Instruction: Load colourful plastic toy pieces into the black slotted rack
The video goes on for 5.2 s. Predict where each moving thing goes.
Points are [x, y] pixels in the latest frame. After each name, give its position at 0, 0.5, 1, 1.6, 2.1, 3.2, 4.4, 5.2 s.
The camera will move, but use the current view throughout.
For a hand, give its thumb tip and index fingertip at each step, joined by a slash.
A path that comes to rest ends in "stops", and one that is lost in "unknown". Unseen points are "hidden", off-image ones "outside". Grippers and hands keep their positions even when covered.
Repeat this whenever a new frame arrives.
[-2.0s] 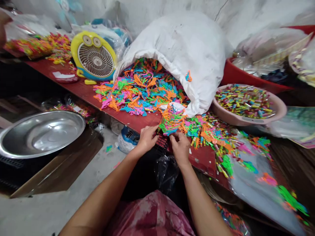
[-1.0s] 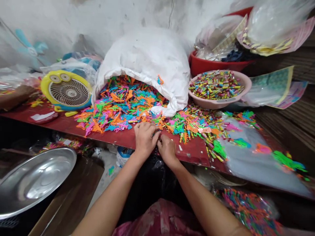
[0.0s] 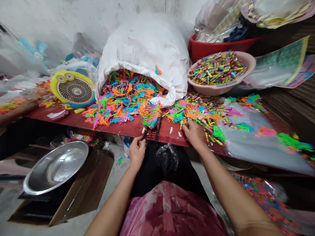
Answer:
black slotted rack: [153, 126] [157, 126] [157, 126] [159, 126] [158, 126] [159, 127] [165, 127] [169, 130]
green and orange toy piece: hidden hidden hidden hidden [190, 120] [173, 120] [179, 125] [184, 126]
left hand: [145, 139]/[144, 138] [155, 140]/[151, 136] [153, 139]/[151, 135] [157, 140]/[154, 136] [154, 141]/[152, 136] [156, 138]/[155, 134] [156, 126]/[148, 112] [164, 135]/[152, 126]
right hand: [185, 126]/[184, 127] [163, 125]/[163, 127] [164, 126]/[164, 128] [181, 123]/[183, 122] [187, 129]/[187, 128] [170, 126]/[170, 126] [174, 132]/[176, 132] [177, 134]/[181, 138]

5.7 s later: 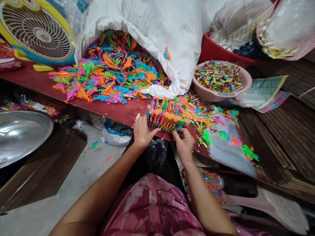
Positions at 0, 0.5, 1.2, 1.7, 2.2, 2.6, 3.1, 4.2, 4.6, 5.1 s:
black slotted rack: [165, 124] [165, 123] [165, 124] [161, 121] [155, 117] [154, 116] [154, 115] [158, 116] [156, 116] [153, 117]
green and orange toy piece: hidden hidden hidden hidden hidden [193, 119] [190, 119] [162, 113] [167, 116] [160, 117]
left hand: [161, 128]/[149, 116] [159, 128]/[149, 116] [151, 123]/[148, 115] [155, 125]/[146, 113] [152, 127]/[153, 118] [144, 123]/[152, 113] [142, 120]/[148, 106] [152, 119]/[152, 115] [152, 122]/[149, 115] [150, 125]/[146, 115]
right hand: [175, 131]/[175, 133] [173, 131]/[173, 134] [173, 134]/[172, 136] [174, 136]/[171, 136] [189, 123]/[189, 123] [194, 125]/[191, 125] [187, 126]/[188, 124] [159, 123]/[158, 123] [164, 121]/[164, 121] [158, 121]/[158, 122]

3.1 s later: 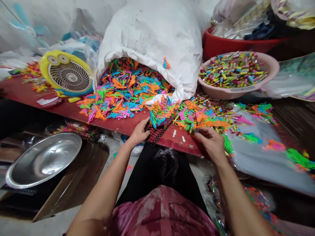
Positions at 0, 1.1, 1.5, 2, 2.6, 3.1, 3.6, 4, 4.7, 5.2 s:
black slotted rack: [160, 125] [162, 126] [160, 126] [158, 127] [156, 127] [159, 124] [162, 123] [168, 123] stops
green and orange toy piece: [199, 125] [165, 123] [171, 125] [164, 127] [161, 125] [161, 121] hidden hidden hidden hidden
left hand: [148, 132]/[153, 117] [156, 130]/[156, 126] [157, 133]/[154, 126] [156, 136]/[151, 126] [155, 134]/[149, 125] [157, 124]/[158, 120] [157, 125]/[156, 121] [165, 125]/[159, 115] [165, 121]/[162, 120] [168, 118]/[165, 116]
right hand: [196, 133]/[197, 130] [164, 133]/[164, 134] [168, 130]/[169, 130] [163, 131]/[164, 132] [161, 130]/[162, 134] [161, 129]/[163, 134] [165, 134]/[164, 133] [177, 134]/[174, 130] [177, 133]/[175, 131] [187, 134]/[183, 130]

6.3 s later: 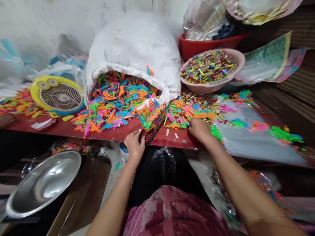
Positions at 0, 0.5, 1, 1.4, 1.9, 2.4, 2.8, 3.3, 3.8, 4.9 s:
pink and green toy piece: hidden [183, 128] [177, 127] [172, 127] [165, 129] [162, 130] [159, 129] [158, 128] [159, 127] hidden
left hand: [144, 136]/[142, 132] [148, 137]/[145, 134] [150, 139]/[149, 136] [151, 140]/[148, 134] [151, 140]/[149, 134] [151, 140]/[148, 135] [151, 139]/[147, 132] [154, 133]/[153, 130] [149, 133]/[152, 133] [152, 135]/[149, 141]
right hand: [193, 127]/[191, 125] [181, 132]/[182, 131] unknown

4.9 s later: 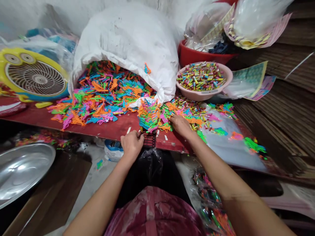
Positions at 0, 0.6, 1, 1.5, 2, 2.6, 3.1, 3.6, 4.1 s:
black slotted rack: [149, 128] [156, 129] [156, 128] [155, 131] [153, 132] [153, 132] [155, 132] [153, 133] [154, 130]
green and orange toy piece: hidden [190, 124] [189, 134] [191, 139] [176, 132] [172, 131] hidden hidden hidden
left hand: [143, 134]/[139, 140] [147, 131]/[147, 129] [149, 123]/[145, 107] [146, 135]/[140, 129] [147, 136]/[140, 128] [146, 137]/[140, 128] [141, 132]/[126, 115] [175, 130]/[174, 130] [174, 131]/[174, 126]
right hand: [173, 123]/[169, 123] [188, 130]/[190, 132] [180, 141]/[183, 145] [180, 143]/[180, 146] [168, 138]/[170, 146] [167, 137]/[169, 143] [167, 138]/[167, 141] [166, 138]/[166, 138] [170, 141]/[167, 139]

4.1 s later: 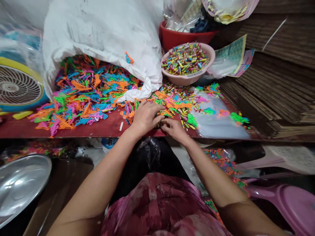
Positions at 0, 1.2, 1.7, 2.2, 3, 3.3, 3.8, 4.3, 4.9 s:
green and orange toy piece with pink tip: hidden hidden hidden hidden [166, 114] [167, 126] [156, 151] [122, 131] [138, 130]
left hand: [164, 117]/[164, 113] [150, 132]/[136, 121] [141, 125]/[136, 124] [136, 130]/[128, 120] [146, 119]/[141, 105] [138, 143]/[140, 136] [143, 149]/[149, 140] [134, 133]/[133, 137] [144, 134]/[144, 136]
right hand: [163, 128]/[160, 127] [159, 131]/[157, 133] [166, 121]/[163, 119] [168, 113]/[166, 114] [173, 116]/[170, 115] [172, 126]/[169, 125] [159, 148]/[154, 145] [150, 137]/[146, 134] [144, 133]/[140, 129]

